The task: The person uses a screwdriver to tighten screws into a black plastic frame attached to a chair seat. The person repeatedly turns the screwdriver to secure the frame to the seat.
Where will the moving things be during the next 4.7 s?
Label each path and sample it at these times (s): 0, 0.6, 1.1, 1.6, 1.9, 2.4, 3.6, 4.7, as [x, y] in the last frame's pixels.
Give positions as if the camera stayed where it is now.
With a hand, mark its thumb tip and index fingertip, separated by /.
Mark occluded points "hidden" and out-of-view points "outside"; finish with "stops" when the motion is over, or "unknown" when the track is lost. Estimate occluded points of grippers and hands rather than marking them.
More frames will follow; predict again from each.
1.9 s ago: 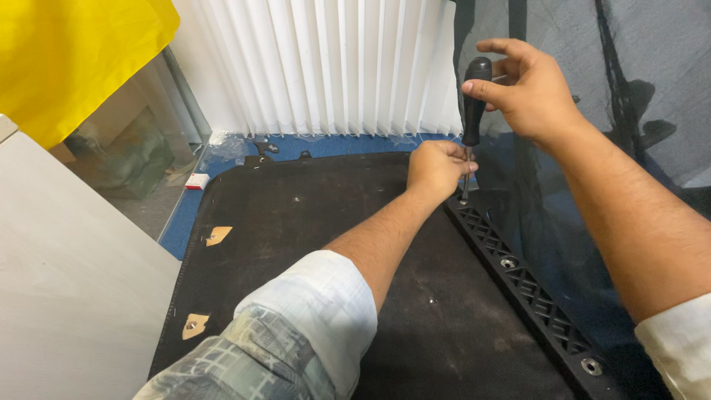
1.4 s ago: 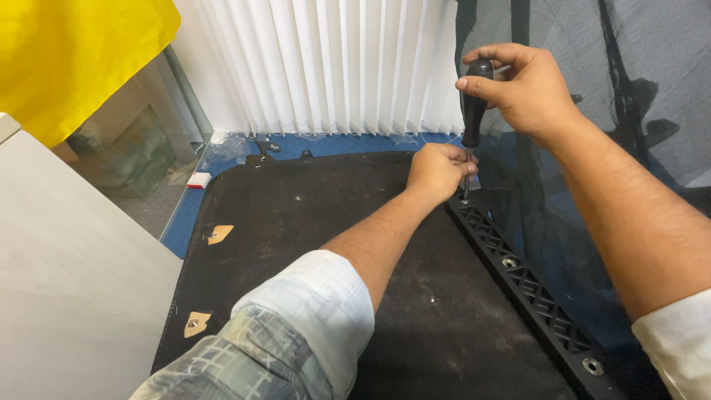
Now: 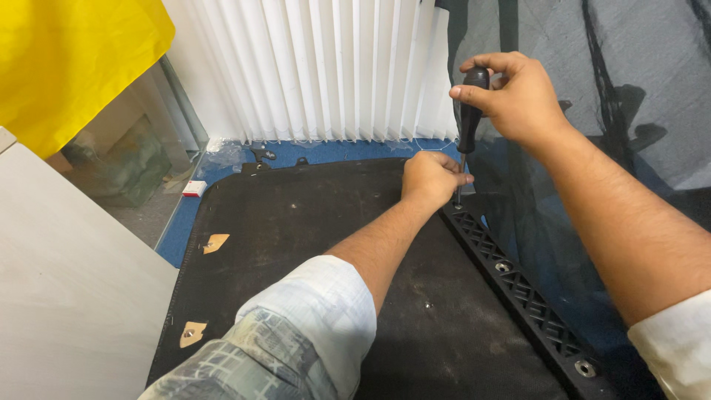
left hand: [471, 180]/[458, 176] [469, 172]/[466, 166] [471, 175]/[459, 167] [468, 178]/[466, 169] [474, 181]/[459, 174] [464, 171]/[468, 166] [467, 182]/[459, 176] [474, 165]/[473, 161]
right hand: [457, 98]/[466, 74] [460, 96]/[466, 73] [456, 97]/[456, 68] [460, 93]/[462, 68] [459, 90]/[454, 72] [476, 83]/[460, 72] [453, 97]/[455, 75] [471, 86]/[459, 65]

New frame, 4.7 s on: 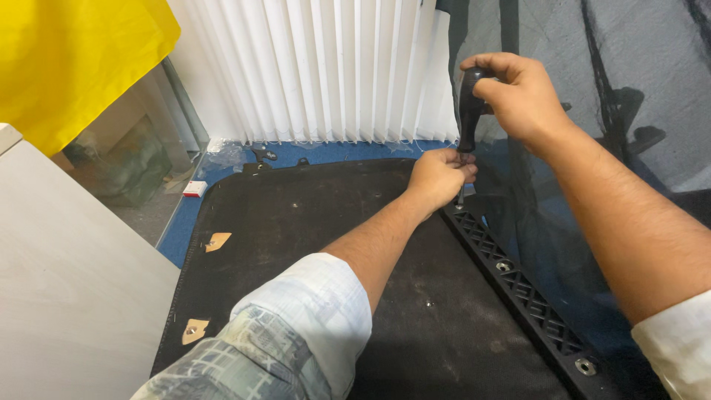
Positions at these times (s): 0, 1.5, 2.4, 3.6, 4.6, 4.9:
black-handled screwdriver: [468, 132] [465, 132] [469, 134] [511, 141] [536, 214] [539, 186]
left hand: [475, 166]/[474, 162] [478, 163]/[459, 164] [481, 166]/[464, 158] [449, 201]/[457, 200] [452, 202]/[461, 200] [454, 203]/[464, 200]
right hand: [473, 88]/[460, 67] [471, 82]/[461, 69] [461, 95]/[464, 76] [527, 117]/[537, 78] [544, 226]/[576, 205] [555, 187]/[582, 156]

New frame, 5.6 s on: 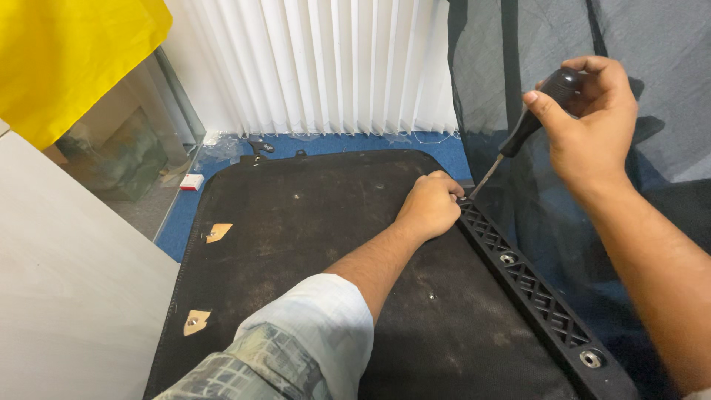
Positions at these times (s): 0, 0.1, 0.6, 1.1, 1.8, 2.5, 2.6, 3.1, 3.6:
black-handled screwdriver: [524, 130] [526, 133] [536, 173] [523, 224] [513, 255] [599, 195] [616, 192] [546, 155] [538, 140]
left hand: [451, 195]/[460, 194] [450, 195]/[461, 195] [452, 197]/[463, 196] [453, 198]/[464, 195] [466, 196]/[468, 189] [468, 192]/[453, 184] [469, 191]/[453, 184] [460, 184]/[457, 183] [464, 190]/[466, 190]
right hand: [533, 93]/[568, 65] [536, 104]/[570, 73] [547, 168]/[588, 143] [531, 247]/[555, 219] [532, 307]/[533, 286] [657, 185]/[688, 162] [670, 146]/[702, 123] [528, 95]/[537, 85] [553, 85]/[576, 81]

